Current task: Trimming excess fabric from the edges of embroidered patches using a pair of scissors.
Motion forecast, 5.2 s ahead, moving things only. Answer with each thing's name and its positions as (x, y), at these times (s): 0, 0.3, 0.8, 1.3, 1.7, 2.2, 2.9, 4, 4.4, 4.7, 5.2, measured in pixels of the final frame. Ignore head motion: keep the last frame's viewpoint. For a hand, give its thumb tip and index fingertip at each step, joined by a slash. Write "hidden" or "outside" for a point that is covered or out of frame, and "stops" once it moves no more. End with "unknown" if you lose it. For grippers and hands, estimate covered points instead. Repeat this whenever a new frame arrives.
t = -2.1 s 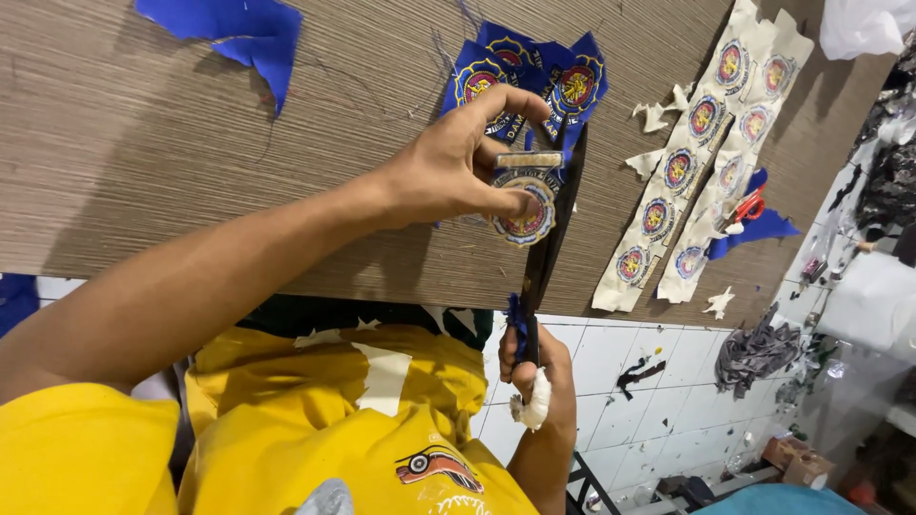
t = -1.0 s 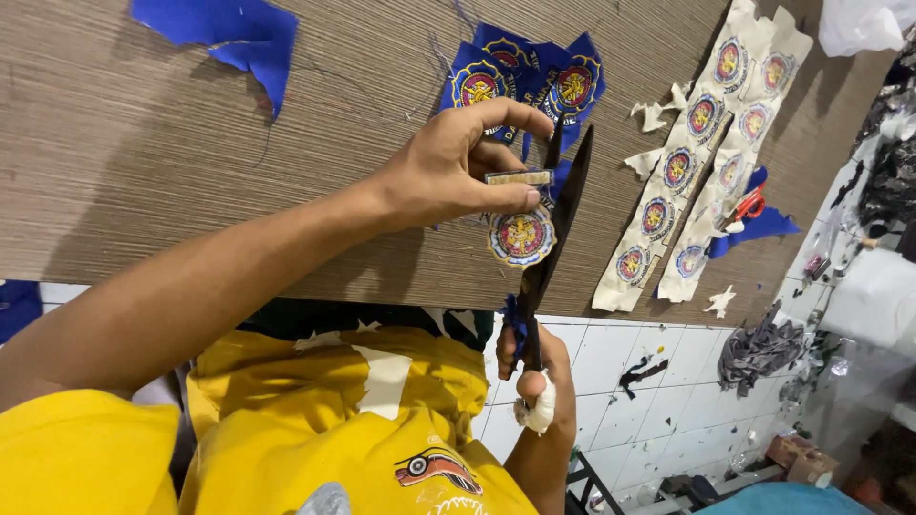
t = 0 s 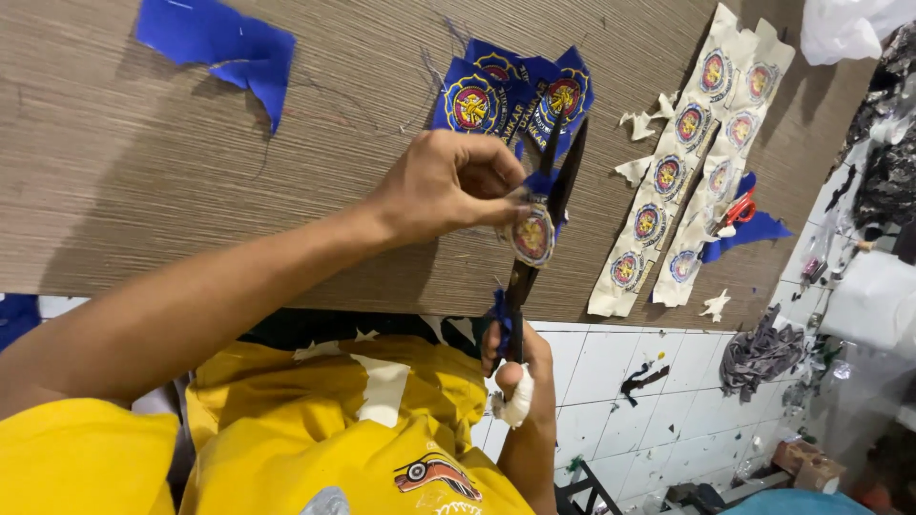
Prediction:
large black scissors: (524, 275) (525, 266) (524, 284) (518, 292) (521, 291) (512, 293) (509, 288) (674, 269) (665, 277) (616, 265) (495, 349)
round embroidered patch with name tab: (532, 229) (534, 217) (539, 244) (533, 261) (543, 261) (542, 266) (543, 261) (510, 293) (505, 303) (488, 307) (480, 295)
left hand: (527, 220)/(522, 195) (539, 245)/(522, 199) (534, 217)/(525, 217) (532, 236)/(506, 231) (535, 241)/(508, 240) (524, 245)/(515, 243) (532, 252)/(507, 254) (527, 280)/(538, 266) (504, 311)/(509, 318) (525, 321)/(532, 307) (499, 279)/(489, 269)
right hand: (513, 374)/(492, 348) (488, 358)/(492, 345) (525, 389)/(492, 357) (533, 398)/(487, 356) (526, 397)/(488, 360) (477, 381)/(457, 353) (506, 393)/(467, 354) (529, 293)/(540, 313) (507, 311)/(523, 333) (478, 334)/(491, 340) (542, 461)/(483, 434)

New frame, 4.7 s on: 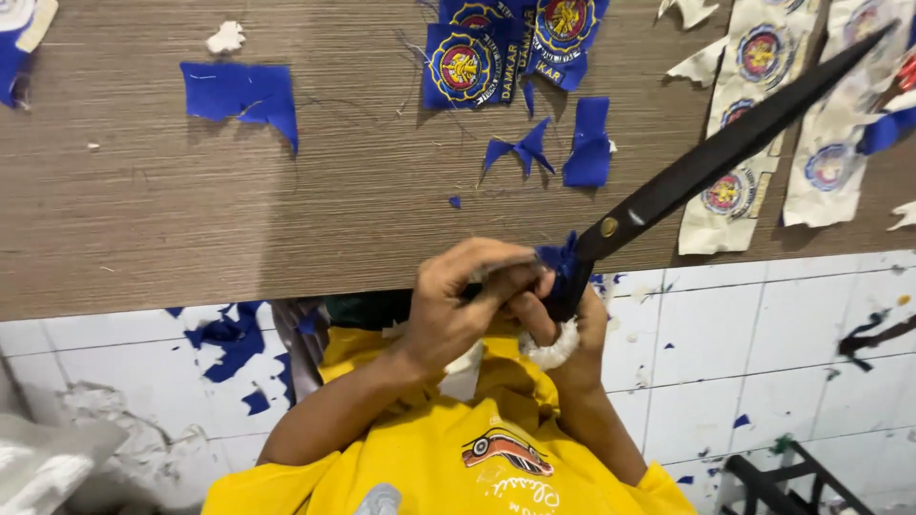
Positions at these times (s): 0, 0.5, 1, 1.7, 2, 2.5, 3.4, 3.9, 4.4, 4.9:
large black scissors: (670, 189) (536, 309) (534, 303) (534, 305) (534, 304) (541, 299) (547, 305) (546, 305) (552, 308) (559, 301)
round embroidered patch with name tab: (508, 266) (486, 255) (481, 262) (481, 265) (481, 264) (488, 262) (493, 272) (485, 273) (476, 273) (469, 254)
left hand: (532, 272)/(535, 256) (501, 234)/(493, 227) (500, 245)/(492, 240) (499, 246)/(495, 245) (499, 246)/(495, 250) (506, 240)/(482, 263) (514, 254)/(490, 265) (512, 250)/(447, 271) (503, 266)/(457, 226) (496, 266)/(460, 213)
right hand: (516, 296)/(535, 301) (582, 421)/(545, 398) (574, 421)/(541, 393) (570, 417)/(544, 400) (567, 415)/(544, 398) (541, 383)/(538, 390) (589, 426)/(553, 397) (579, 422)/(560, 396) (591, 426)/(577, 397) (591, 422)/(581, 397)

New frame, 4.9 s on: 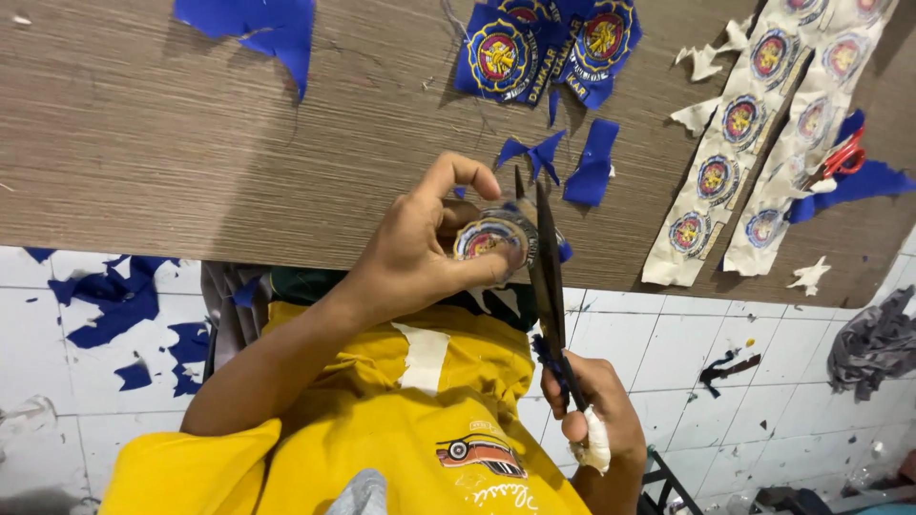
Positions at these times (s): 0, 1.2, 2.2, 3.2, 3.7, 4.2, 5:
large black scissors: (551, 306) (556, 283) (553, 276) (545, 293) stops
round embroidered patch with name tab: (492, 246) (515, 233) (508, 227) (511, 265) (515, 278) (516, 282) (507, 282)
left hand: (518, 262)/(491, 202) (540, 245)/(473, 204) (533, 219)/(519, 194) (529, 228)/(524, 216) (535, 232)/(529, 227) (533, 233)/(527, 232) (531, 241)/(532, 230)
right hand: (580, 426)/(552, 400) (587, 410)/(537, 377) (554, 402)/(533, 371) (551, 413)/(516, 349) (551, 412)/(516, 342) (548, 408)/(517, 380) (548, 414)/(517, 385)

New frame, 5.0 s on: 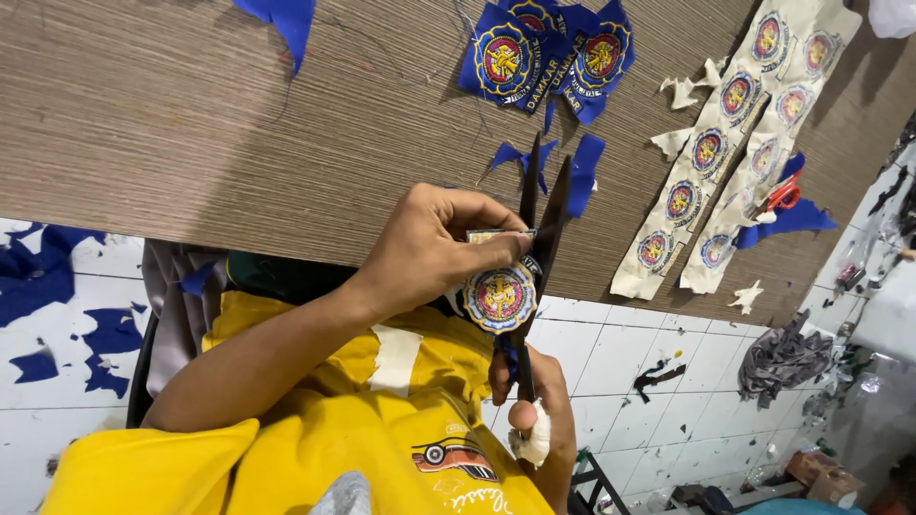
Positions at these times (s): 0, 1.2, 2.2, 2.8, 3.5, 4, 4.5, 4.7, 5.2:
large black scissors: (532, 298) (557, 272) (673, 203) (627, 223) (532, 321) stops
round embroidered patch with name tab: (501, 286) (490, 283) (496, 292) (489, 262) (482, 256) (480, 259) (477, 259) (475, 259) (485, 243)
left hand: (528, 247)/(528, 236) (499, 263)/(529, 210) (512, 302)/(518, 268) (506, 251)/(520, 238) (507, 251)/(483, 239) (506, 256)/(491, 240) (506, 256)/(489, 241) (502, 260)/(489, 241) (505, 243)/(496, 210)
right hand: (538, 420)/(496, 390) (514, 361)/(513, 361) (534, 293)/(555, 301) (556, 324)/(549, 334) (573, 445)/(536, 422) (570, 441)/(534, 419) (566, 442)/(539, 422) (566, 447)/(540, 422) (571, 446)/(520, 412)

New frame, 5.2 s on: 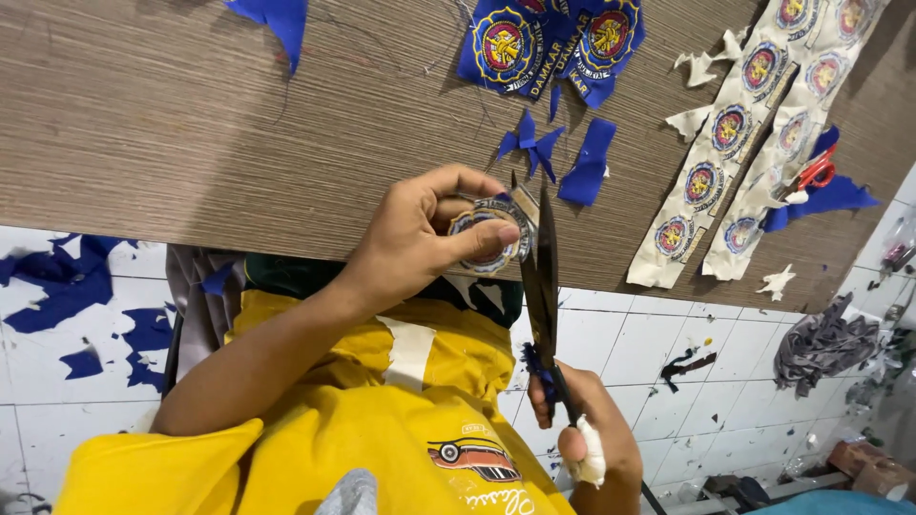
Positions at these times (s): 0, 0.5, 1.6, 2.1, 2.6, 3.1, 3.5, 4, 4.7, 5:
large black scissors: (542, 312) (535, 303) (533, 299) (571, 275) (730, 255) (746, 208) (596, 294) (714, 235) (725, 179) (714, 177)
round embroidered patch with name tab: (491, 236) (496, 252) (492, 250) (489, 234) (503, 261) (493, 244) (494, 237) (519, 276) (519, 274) (525, 280)
left hand: (510, 236)/(501, 202) (523, 250)/(518, 233) (522, 250)/(514, 207) (509, 227)/(506, 203) (531, 253)/(526, 183) (507, 235)/(513, 202) (502, 228)/(512, 191) (532, 268)/(527, 243) (468, 191)/(500, 256) (528, 293)/(529, 254)
right hand: (584, 440)/(535, 406) (545, 421)/(519, 385) (551, 424)/(518, 394) (547, 394)/(521, 364) (537, 271)/(570, 297) (603, 277)/(612, 284) (555, 368)/(595, 356) (577, 320)/(581, 328) (546, 263)/(580, 272) (563, 259)/(576, 266)

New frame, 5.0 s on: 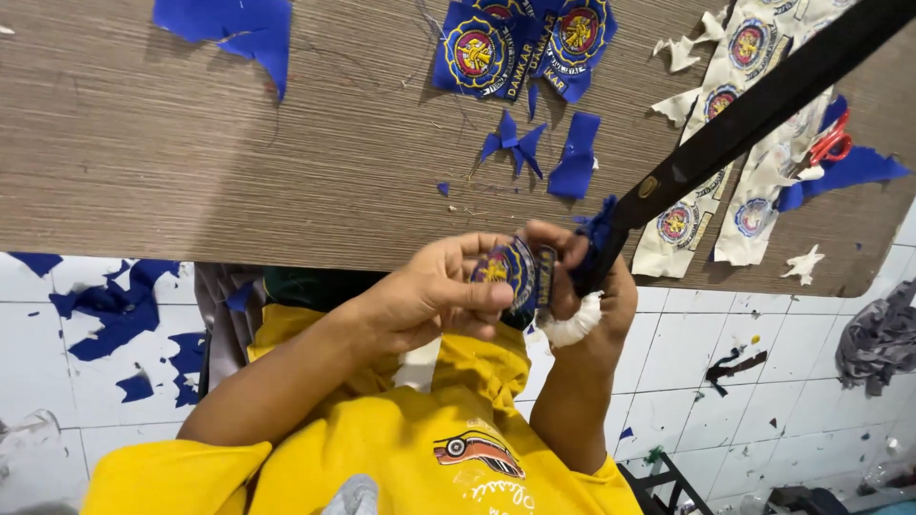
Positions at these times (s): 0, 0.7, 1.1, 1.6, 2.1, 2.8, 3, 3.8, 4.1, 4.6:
large black scissors: (690, 160) (649, 172) (522, 302) (532, 304) (533, 305) (538, 302) (576, 267) (665, 167) (528, 290) (524, 299)
round embroidered patch with name tab: (514, 278) (486, 259) (480, 273) (473, 279) (466, 282) (467, 279) (480, 262) (475, 240) (460, 233) (464, 242)
left hand: (514, 289)/(519, 252) (495, 246)/(494, 228) (497, 252)/(487, 261) (496, 257)/(486, 265) (489, 261)/(489, 264) (491, 261)/(482, 271) (495, 252)/(495, 236) (480, 234)/(479, 209) (478, 233)/(453, 212) (485, 239)/(462, 217)
right hand: (548, 254)/(565, 260) (566, 299)/(560, 280) (567, 406)/(533, 384) (572, 408)/(543, 389) (565, 415)/(550, 392) (564, 405)/(563, 390) (578, 379)/(563, 357) (582, 296)/(566, 274) (554, 407)/(516, 384) (554, 419)/(526, 400)

